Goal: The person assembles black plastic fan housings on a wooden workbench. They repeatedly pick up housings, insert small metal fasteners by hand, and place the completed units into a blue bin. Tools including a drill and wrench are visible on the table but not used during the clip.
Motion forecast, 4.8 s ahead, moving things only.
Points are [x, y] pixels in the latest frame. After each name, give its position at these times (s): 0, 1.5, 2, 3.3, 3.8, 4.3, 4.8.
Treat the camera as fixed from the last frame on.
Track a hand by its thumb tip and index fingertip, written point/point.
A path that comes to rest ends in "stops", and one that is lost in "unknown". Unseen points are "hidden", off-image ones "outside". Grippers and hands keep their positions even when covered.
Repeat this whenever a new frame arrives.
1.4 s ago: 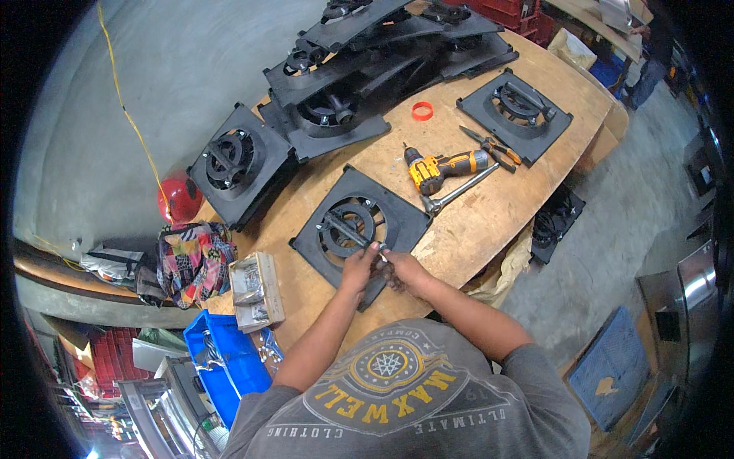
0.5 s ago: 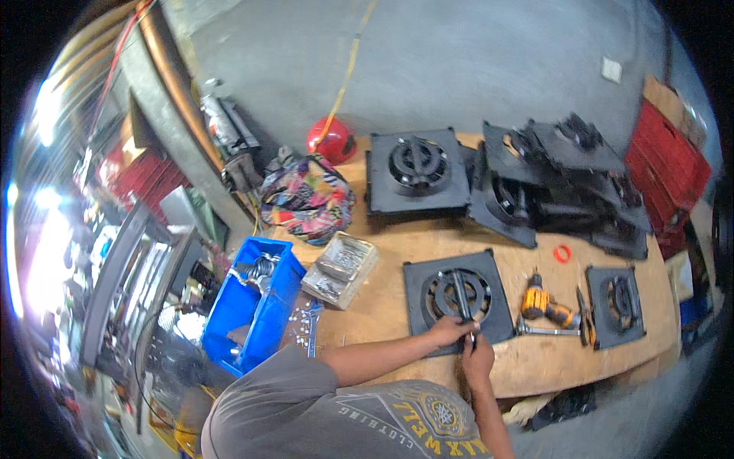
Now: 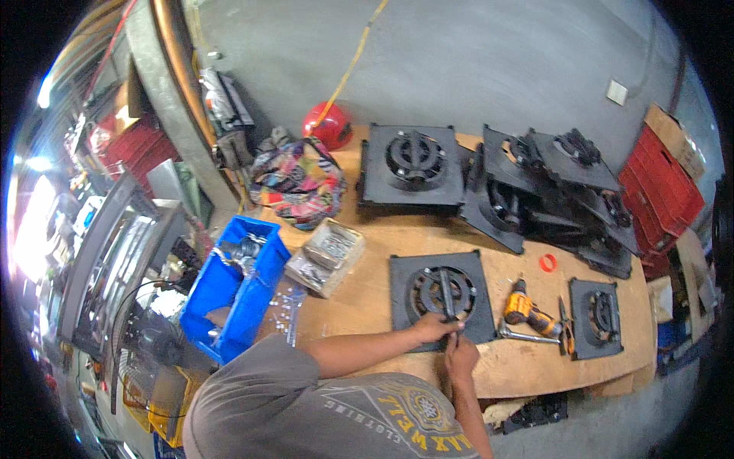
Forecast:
right hand: [451, 335]/[455, 341] [442, 337]/[446, 341] [450, 330]/[433, 337] [448, 330]/[441, 339] [446, 331]/[444, 338] stops

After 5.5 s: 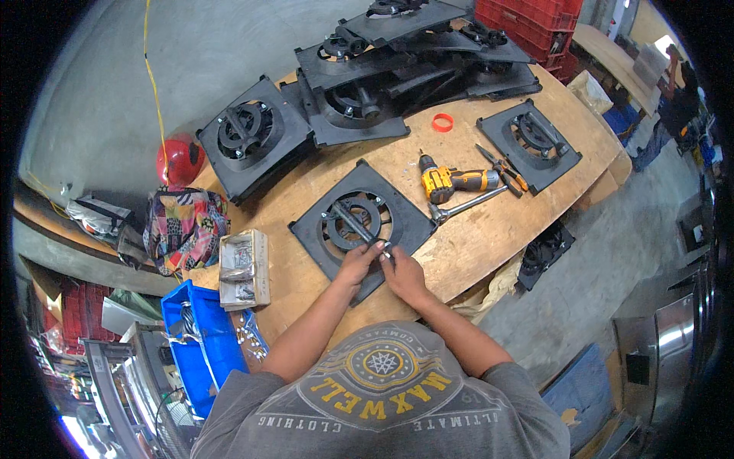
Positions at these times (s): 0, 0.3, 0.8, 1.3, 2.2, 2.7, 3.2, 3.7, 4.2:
black square fan housing: [361, 227] [362, 227] [359, 230] [358, 226] [359, 226] [362, 225] [361, 222] [359, 223] [339, 228]
left hand: [381, 243]/[385, 249] [380, 242]/[385, 250] [380, 242]/[384, 249] [380, 242]/[383, 252] [381, 243]/[384, 251] [381, 245]/[384, 251] [381, 244]/[384, 252] [380, 243]/[384, 254] [367, 266]/[364, 259]
right hand: [384, 254]/[390, 258] [384, 257]/[391, 258] [383, 255]/[383, 262] [384, 254]/[385, 261] [392, 253]/[384, 264] [386, 253]/[381, 268] [387, 250]/[382, 265] [383, 254]/[381, 264] [384, 242]/[393, 234]

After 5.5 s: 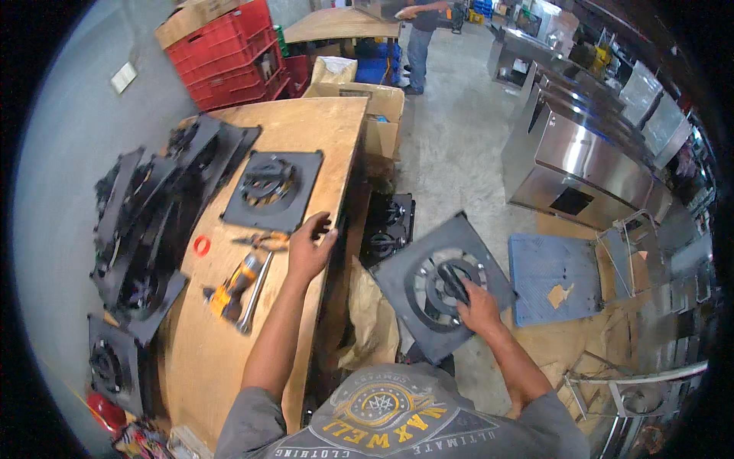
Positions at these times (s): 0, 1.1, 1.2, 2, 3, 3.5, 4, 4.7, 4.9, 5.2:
black square fan housing: [445, 287] [390, 159] [390, 160] [389, 163] hidden hidden hidden hidden hidden hidden
black square fan housing: [272, 190] [272, 190] [272, 190] [272, 190] [267, 192] [293, 181] [257, 333] [217, 436] [212, 453] outside
left hand: [332, 232]/[325, 215] [338, 221]/[337, 219] [338, 226]/[336, 223] [344, 212]/[341, 207] [238, 448]/[236, 447] outside outside outside outside outside
right hand: [458, 303]/[462, 279] [390, 212]/[387, 211] [391, 212]/[388, 212] [392, 279]/[388, 276] [281, 175]/[282, 157] [316, 155]/[319, 144] [298, 268]/[297, 250] [238, 381]/[226, 366] [215, 380]/[202, 369] [216, 420]/[208, 412]

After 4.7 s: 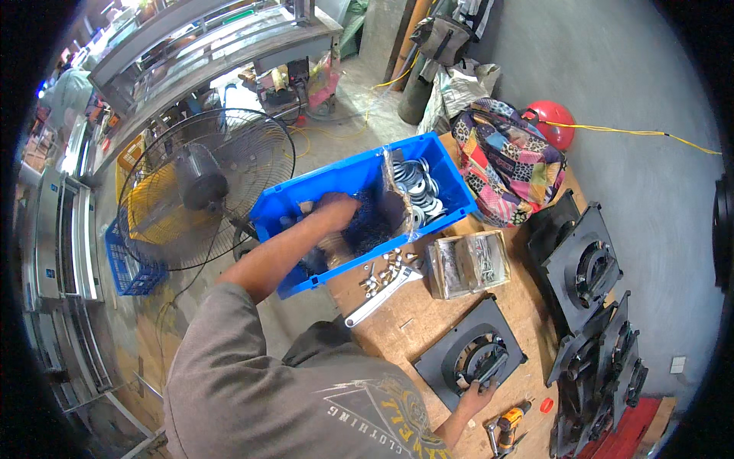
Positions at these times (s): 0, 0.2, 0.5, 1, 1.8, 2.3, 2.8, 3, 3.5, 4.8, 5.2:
small black coil spring: hidden hidden hidden [358, 211] [359, 234] [360, 233] [357, 233] [356, 232] [376, 219] [374, 223] [372, 224]
left hand: [344, 214]/[354, 209] [347, 215]/[353, 208] [345, 220]/[348, 207] [353, 203]/[363, 205] [337, 218]/[346, 220] [351, 226]/[353, 229] [345, 217]/[345, 245] [347, 219]/[339, 246] [342, 217]/[341, 227] [366, 222]/[369, 220] [357, 223]/[360, 228]
right hand: [474, 382]/[488, 377] [494, 384]/[508, 377] [478, 361]/[488, 353] [431, 323]/[438, 308] [355, 242]/[354, 227] [360, 242]/[362, 228] [360, 241]/[360, 231] [359, 240]/[357, 227] [368, 223]/[367, 213] [371, 227]/[373, 216] [368, 232]/[373, 215]

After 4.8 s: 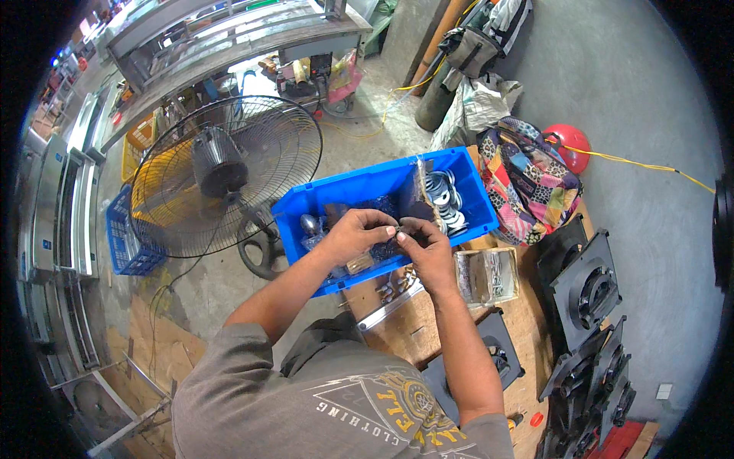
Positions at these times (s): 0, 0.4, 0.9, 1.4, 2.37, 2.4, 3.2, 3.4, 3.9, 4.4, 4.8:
small black coil spring: [401, 231] [399, 232] [404, 231] [406, 257] [419, 316] [420, 316] [428, 329] [429, 332] [434, 339] [432, 333] hidden
small silver metal fitting: hidden hidden hidden hidden hidden hidden hidden hidden hidden [394, 310] [433, 316]
left hand: [395, 230]/[396, 227] [384, 229]/[385, 234] [380, 214]/[380, 220] [402, 218]/[408, 226] [424, 300]/[422, 299] [421, 294]/[419, 294] [410, 313]/[418, 301] [411, 312]/[419, 300] [373, 290]/[381, 280] [388, 315]/[397, 302] [429, 324]/[428, 321]
right hand: [399, 235]/[400, 224] [397, 240]/[402, 223] [395, 235]/[399, 218] [399, 262]/[404, 249] [412, 313]/[412, 311] [412, 314]/[412, 312] [417, 309]/[414, 304] [423, 313]/[423, 307] [423, 337]/[426, 333] [419, 330]/[423, 325] [435, 322]/[438, 314]

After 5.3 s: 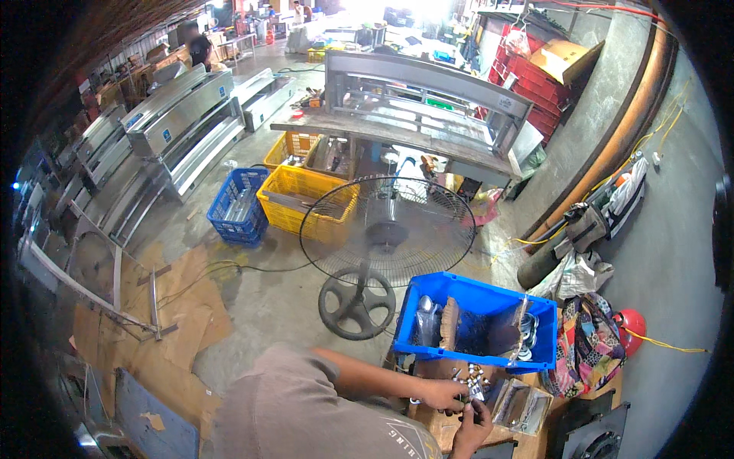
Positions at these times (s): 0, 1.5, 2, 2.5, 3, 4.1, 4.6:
black square fan housing: [495, 452] [495, 452] [495, 452] [495, 452] [495, 452] outside outside
small silver metal fitting: [469, 400] outside outside outside hidden outside outside
left hand: [462, 409]/[461, 404] [502, 411]/[511, 400] [546, 331]/[548, 325] [517, 307]/[515, 301] [522, 299]/[523, 292] outside outside
right hand: [467, 408]/[470, 403] outside outside outside outside outside outside

